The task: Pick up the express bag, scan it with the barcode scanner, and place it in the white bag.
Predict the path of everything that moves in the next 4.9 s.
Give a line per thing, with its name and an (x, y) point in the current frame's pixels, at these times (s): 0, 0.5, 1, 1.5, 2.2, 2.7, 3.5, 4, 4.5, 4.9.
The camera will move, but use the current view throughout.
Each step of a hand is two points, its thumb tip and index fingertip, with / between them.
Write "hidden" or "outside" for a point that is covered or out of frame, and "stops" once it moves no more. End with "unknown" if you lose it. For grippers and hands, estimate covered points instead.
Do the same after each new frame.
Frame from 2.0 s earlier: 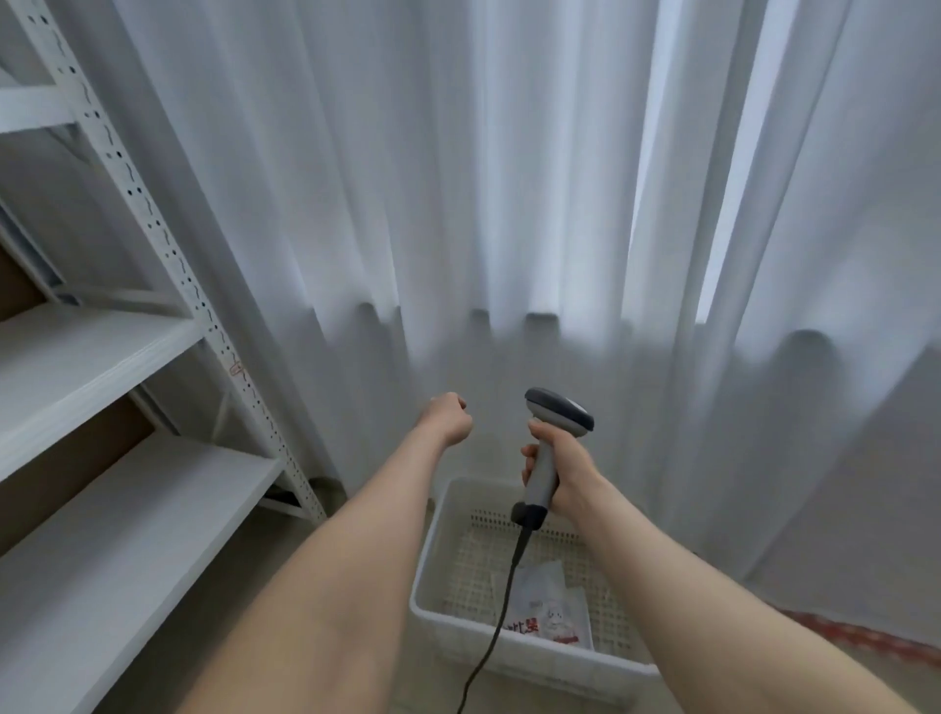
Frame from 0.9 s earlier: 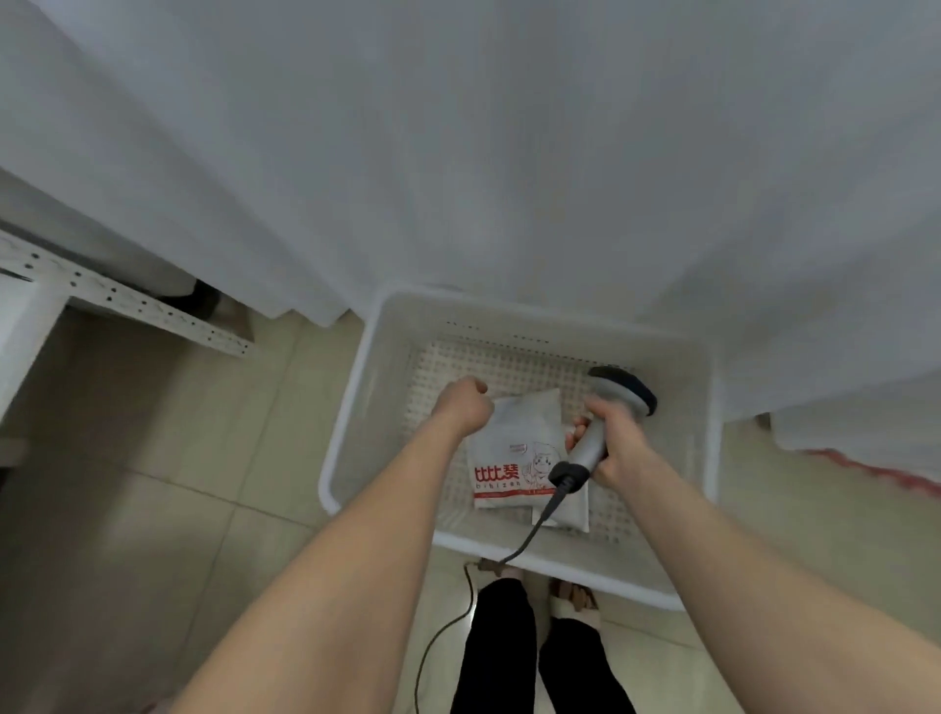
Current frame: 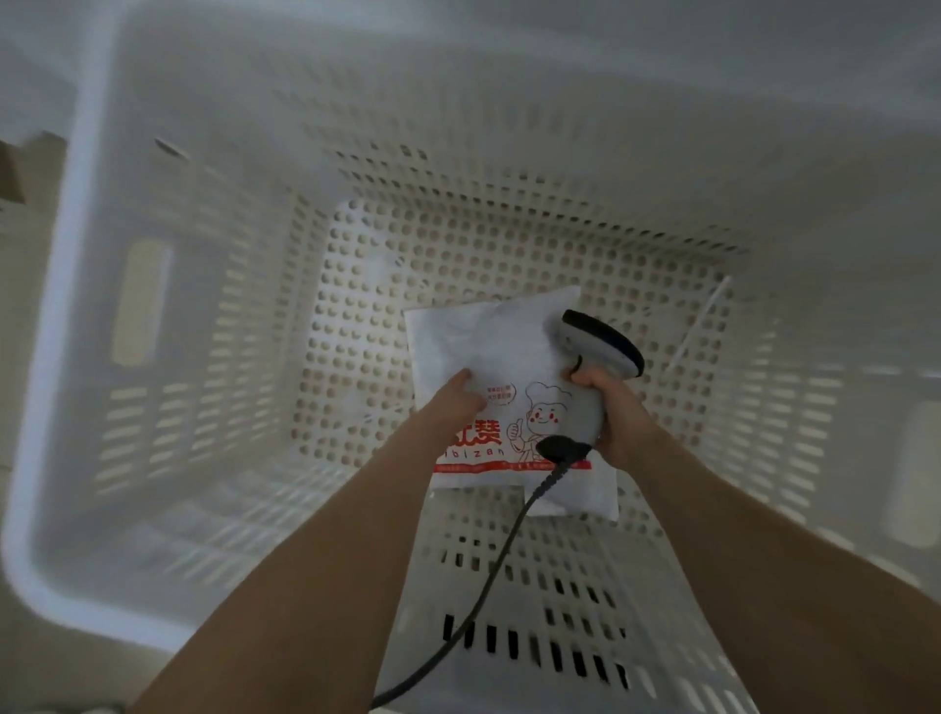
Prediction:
gray corded barcode scanner: (588, 380) (578, 340) hidden hidden hidden hidden hidden hidden hidden hidden
white express bag with red print: (497, 389) (481, 359) hidden hidden hidden hidden hidden hidden hidden hidden
left hand: (479, 405)/(467, 371) (472, 358)/(494, 380) unknown
right hand: (564, 379)/(556, 379) (526, 349)/(498, 349) unknown

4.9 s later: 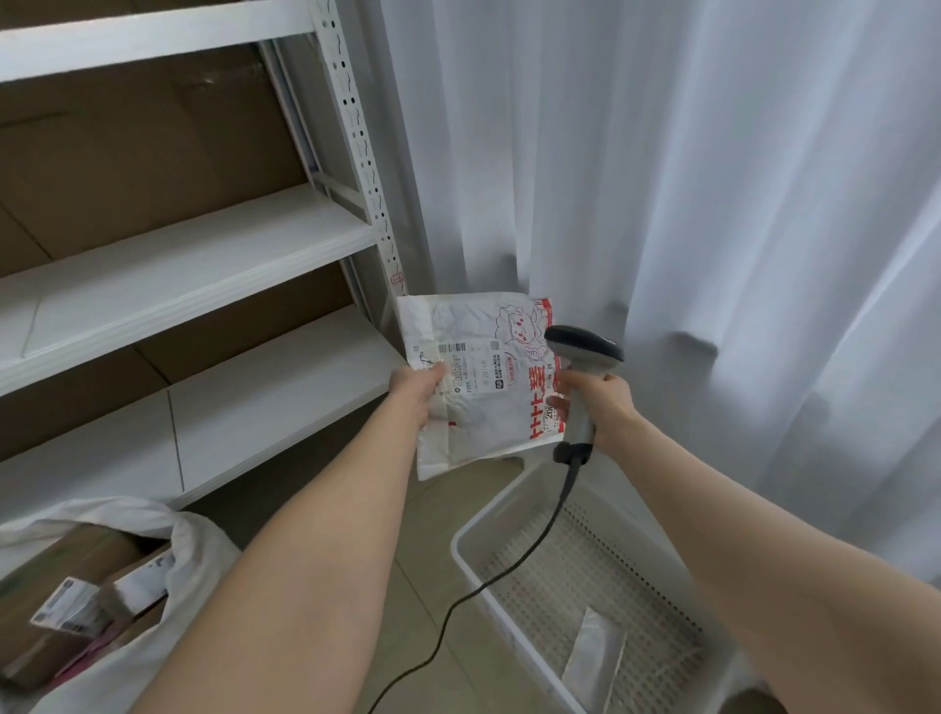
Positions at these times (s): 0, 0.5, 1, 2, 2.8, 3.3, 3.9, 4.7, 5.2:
gray corded barcode scanner: (582, 386) (538, 379) (510, 375) (469, 554) (36, 602) (49, 642) (56, 685) (100, 678) (364, 690)
white express bag with red print: (481, 380) (475, 386) (466, 387) (410, 469) (69, 526) (95, 564) (137, 623) (114, 565) (114, 565)
left hand: (446, 370)/(444, 371) (445, 368)/(441, 366) (424, 369)/(422, 367) (279, 503)/(290, 494) outside outside outside (82, 568)/(102, 558) (321, 530)/(332, 515)
right hand: (555, 381)/(564, 377) (514, 376)/(518, 381) (486, 372)/(491, 377) (422, 546)/(457, 539) outside/(50, 588) (19, 632)/(43, 637) (45, 664)/(58, 675) (90, 641)/(97, 649) (344, 656)/(348, 654)

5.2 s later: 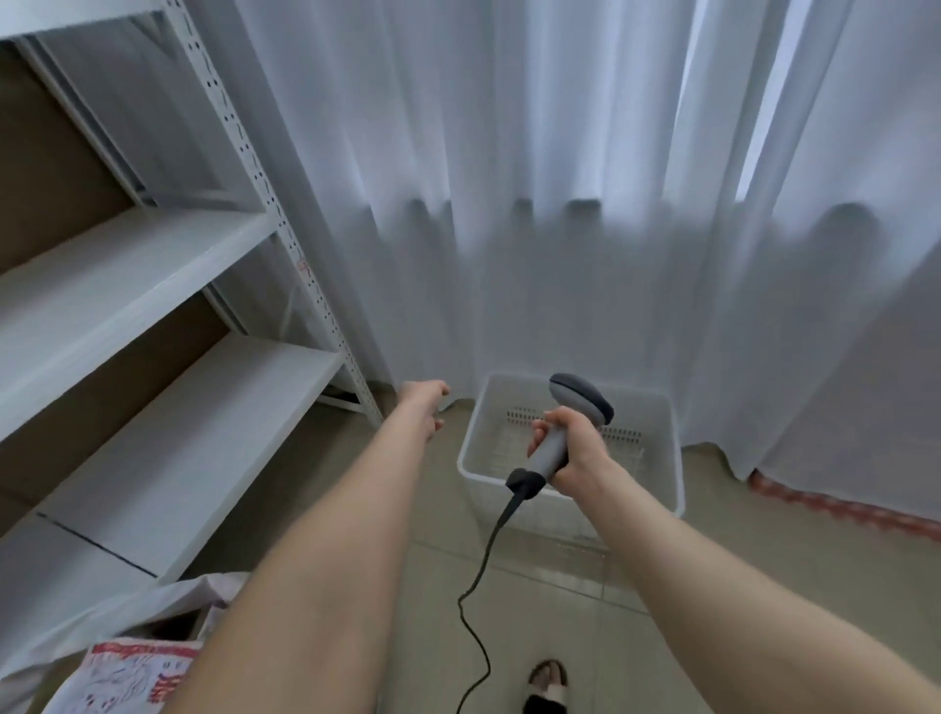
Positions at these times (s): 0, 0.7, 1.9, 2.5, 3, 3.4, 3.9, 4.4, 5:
gray corded barcode scanner: (563, 427) (657, 376) (605, 480) (617, 434) (601, 350) (623, 298) (612, 268) (539, 291) (544, 320)
small narrow white express bag: (588, 484) (588, 484) (587, 485) (575, 425) (579, 346) (589, 295) (555, 250) (446, 268) (453, 261)
left hand: (446, 391)/(437, 390) (580, 350)/(577, 352) (593, 492)/(589, 496) (570, 425)/(570, 424) (577, 345)/(576, 342) (570, 285)/(557, 286) (542, 275)/(537, 275) (429, 309)/(428, 299) (439, 313)/(435, 302)
right hand: (535, 423)/(537, 420) (639, 370)/(638, 372) (596, 481)/(594, 480) (606, 436)/(607, 431) (576, 343)/(588, 350) (597, 311)/(600, 307) (582, 280)/(583, 273) (515, 288)/(518, 284) (517, 320)/(517, 321)

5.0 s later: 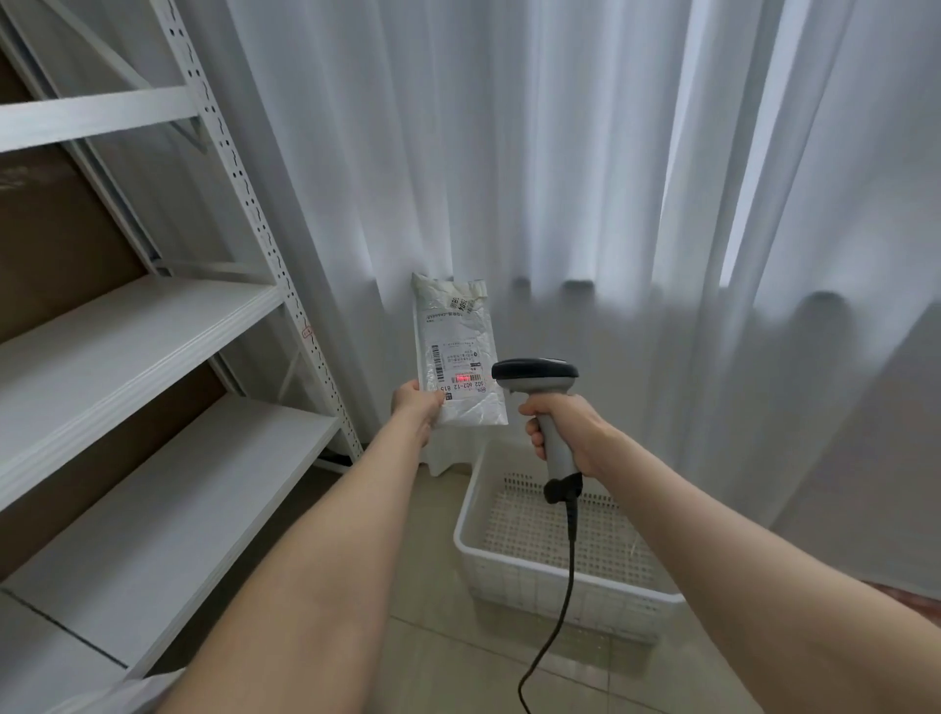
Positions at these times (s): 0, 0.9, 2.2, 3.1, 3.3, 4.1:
gray corded barcode scanner: (547, 415) (566, 429) (351, 552) outside outside outside
small narrow white express bag: (457, 350) (466, 361) (279, 550) outside outside outside
large white woven sack: (110, 696) (110, 696) (110, 696) outside outside outside
left hand: (442, 399)/(437, 386) (452, 411)/(446, 397) (257, 594)/(255, 586) outside outside outside
right hand: (520, 415)/(521, 415) (540, 431)/(537, 430) (328, 580)/(338, 567) outside outside outside

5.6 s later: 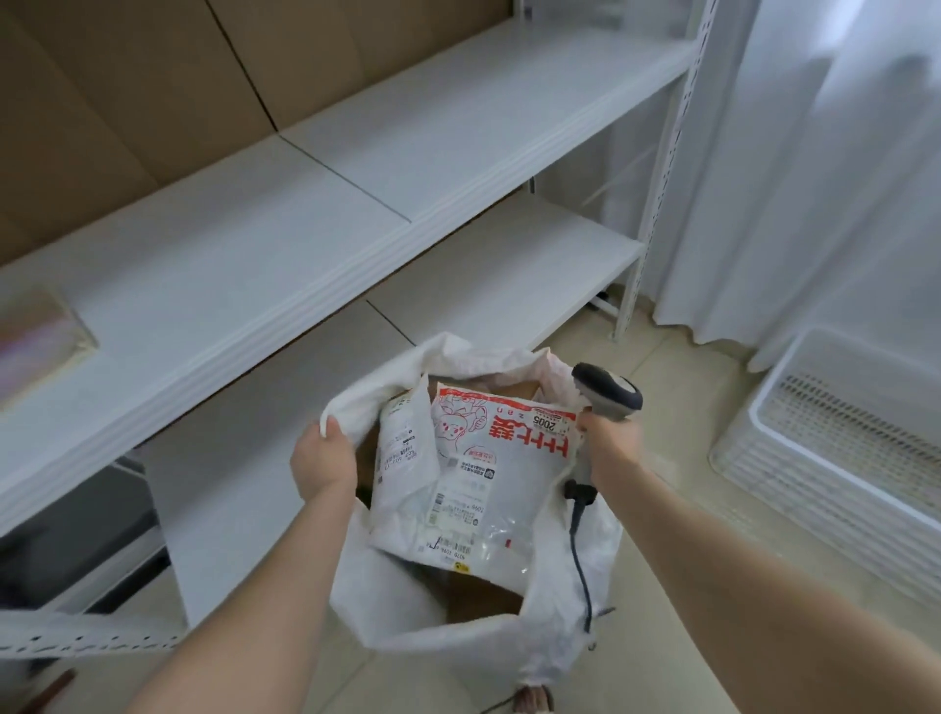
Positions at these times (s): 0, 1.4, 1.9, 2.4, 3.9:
gray corded barcode scanner: (600, 420) (597, 465) (605, 479) (601, 550) (612, 504)
large white woven sack: (470, 515) (477, 511) (484, 528) (510, 499) (519, 581)
left hand: (320, 418)/(326, 433) (366, 450)/(355, 439) (448, 585)/(426, 604) (429, 539)/(430, 546) (331, 546)/(343, 549)
right hand: (579, 423)/(586, 419) (579, 475)/(585, 461) (582, 482)/(592, 475) (576, 557)/(578, 541) (583, 511)/(583, 495)

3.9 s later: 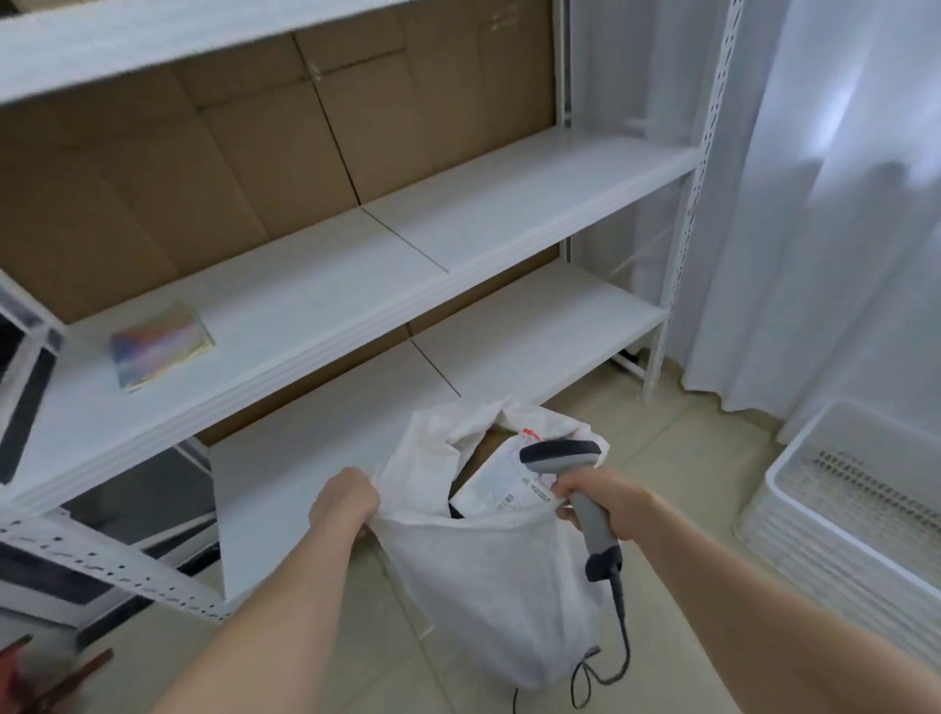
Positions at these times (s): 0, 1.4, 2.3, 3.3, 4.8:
gray corded barcode scanner: (579, 496) (599, 416) (608, 460) (603, 436) (589, 440)
large white woven sack: (493, 537) (487, 473) (483, 471) (489, 491) (457, 509)
left hand: (356, 500)/(365, 505) (404, 364)/(407, 366) (546, 427)/(561, 423) (539, 451)/(548, 439) (471, 453)/(464, 445)
right hand: (554, 496)/(559, 490) (581, 414)/(588, 417) (591, 447)/(588, 455) (580, 432)/(579, 432) (566, 437)/(577, 437)

